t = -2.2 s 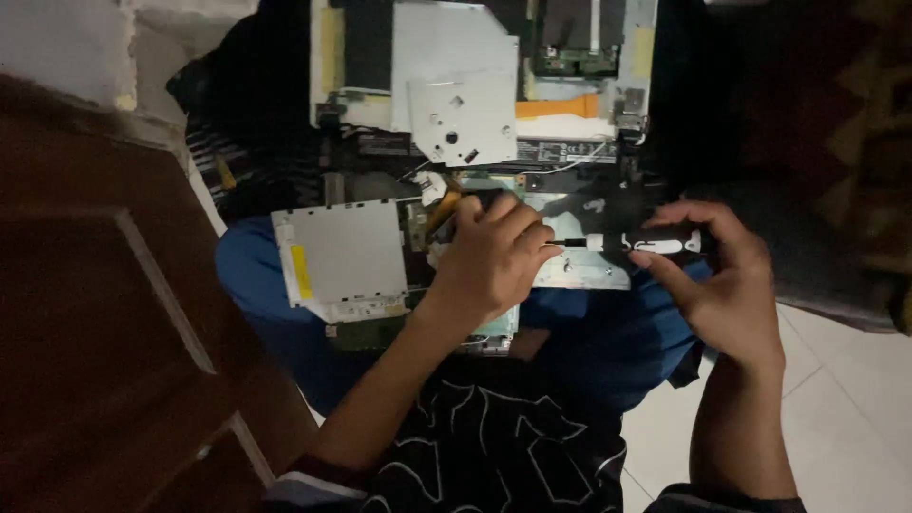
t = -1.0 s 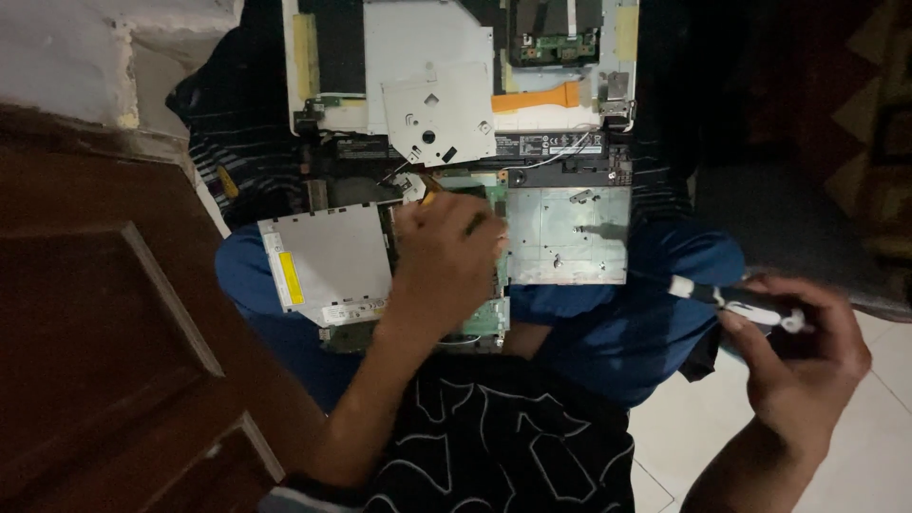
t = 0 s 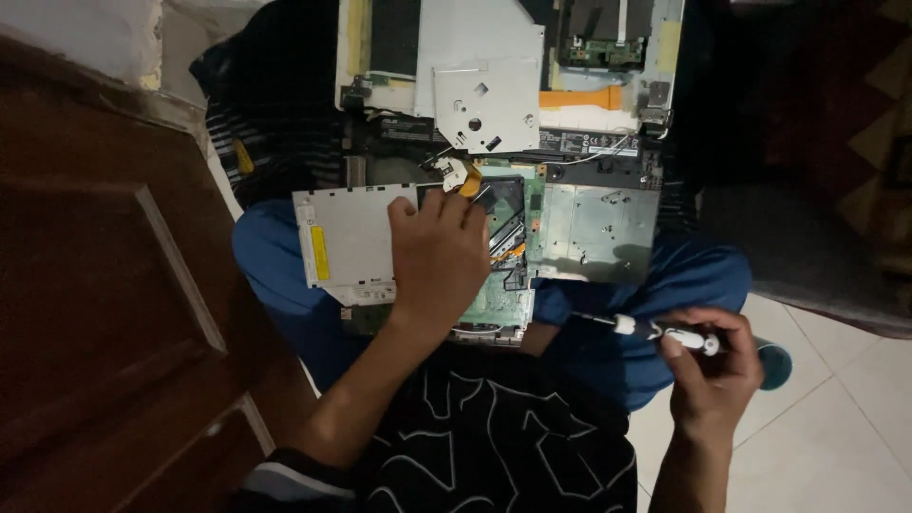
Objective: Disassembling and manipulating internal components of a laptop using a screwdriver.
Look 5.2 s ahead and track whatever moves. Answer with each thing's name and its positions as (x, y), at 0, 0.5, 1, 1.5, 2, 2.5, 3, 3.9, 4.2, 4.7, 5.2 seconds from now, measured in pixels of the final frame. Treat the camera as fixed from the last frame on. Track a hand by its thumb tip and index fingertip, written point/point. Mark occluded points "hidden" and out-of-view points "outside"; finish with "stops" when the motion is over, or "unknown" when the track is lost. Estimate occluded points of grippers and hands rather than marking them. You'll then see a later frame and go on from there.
black and white screwdriver: (656, 332) (634, 341) (634, 344) (633, 342) (642, 342) (645, 341) (646, 340) (586, 335) (572, 326) (563, 304) (594, 331)
left hand: (478, 211)/(474, 218) (460, 209)/(467, 219) (464, 203)/(471, 212) (499, 211)/(489, 218) (574, 217)/(589, 176) (549, 220)/(562, 196) (528, 201)/(530, 184) (463, 257)/(462, 244) (453, 243)/(449, 230) (454, 225)/(450, 210) (543, 288)/(526, 276)
right hand: (664, 340)/(692, 318) (646, 348)/(668, 325) (646, 350)/(669, 328) (643, 348)/(667, 325) (653, 347)/(678, 325) (655, 347)/(681, 327) (658, 345)/(683, 325) (588, 346)/(609, 322) (576, 334)/(597, 311) (568, 311)/(590, 289) (604, 331)/(625, 311)

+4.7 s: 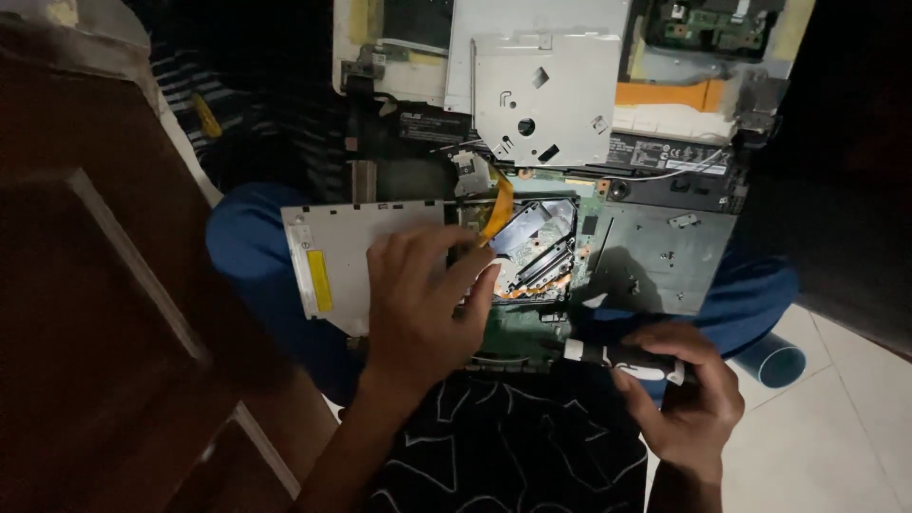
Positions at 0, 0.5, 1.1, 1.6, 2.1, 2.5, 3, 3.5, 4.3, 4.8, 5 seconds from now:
black and white screwdriver: (613, 359) (646, 392) (651, 393) (651, 398) (675, 331) (674, 328) (698, 361) (680, 431) (634, 435) (653, 445) (661, 481)
left hand: (492, 267)/(490, 252) (605, 366)/(586, 353) (622, 397)/(626, 375) (612, 404)/(618, 364) (573, 331)/(572, 304) (574, 332)/(572, 302) (582, 339)/(585, 315) (601, 425)/(603, 417) (533, 415)/(506, 421) (523, 422)/(519, 420) (531, 416)/(537, 441)
right hand: (617, 368)/(647, 347) (658, 396)/(684, 373) (663, 403)/(679, 379) (664, 412)/(685, 389) (676, 337)/(707, 340) (676, 336)/(710, 343) (702, 369)/(741, 374) (695, 450)/(719, 430) (644, 450)/(675, 446) (664, 465)/(704, 455) (665, 505)/(716, 497)

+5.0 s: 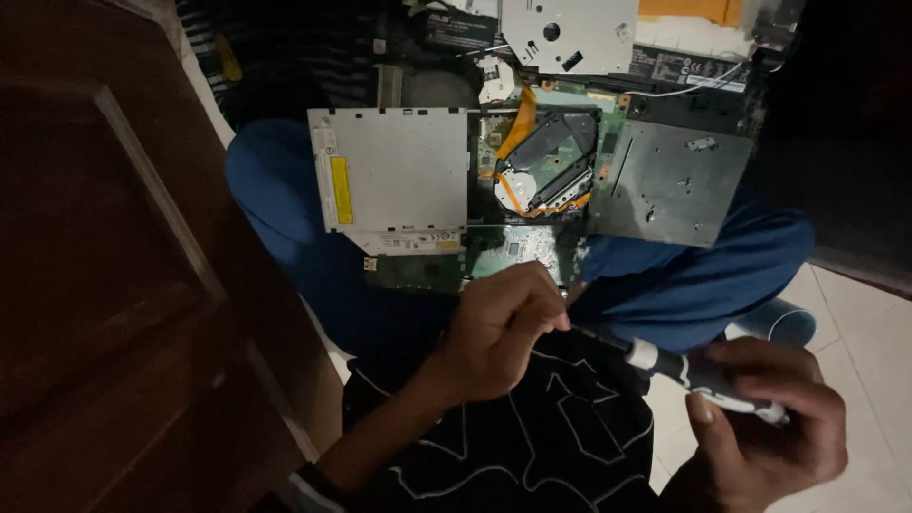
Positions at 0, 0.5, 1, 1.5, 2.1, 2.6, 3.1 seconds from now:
black and white screwdriver: (684, 372) (686, 381) (685, 378) (685, 377) (680, 372) (680, 371) (741, 298)
left hand: (556, 297)/(560, 329) (562, 301)/(564, 335) (566, 304)/(563, 338) (561, 303)/(560, 333) (562, 303)/(560, 333) (559, 299)/(570, 331) (546, 239)/(533, 235)
right hand: (689, 392)/(741, 382) (685, 397)/(747, 401) (688, 393)/(745, 394) (688, 393)/(743, 394) (686, 385)/(736, 389) (687, 385)/(739, 388) (751, 318)/(814, 316)

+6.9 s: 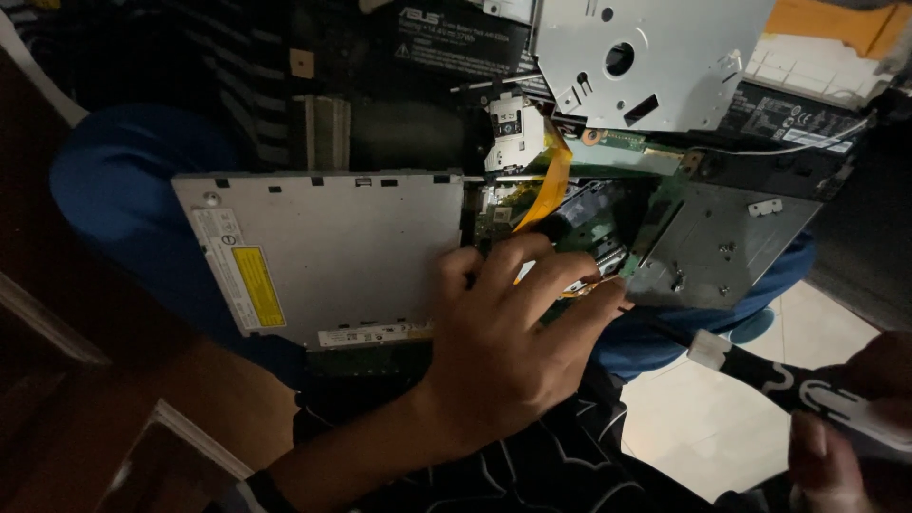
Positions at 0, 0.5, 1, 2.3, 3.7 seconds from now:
black and white screwdriver: hidden hidden (773, 360) (797, 352) (784, 320)
left hand: (620, 293)/(616, 290) (611, 299)/(620, 297) (609, 301)/(615, 297) (617, 308)/(611, 301) (626, 317)/(614, 304)

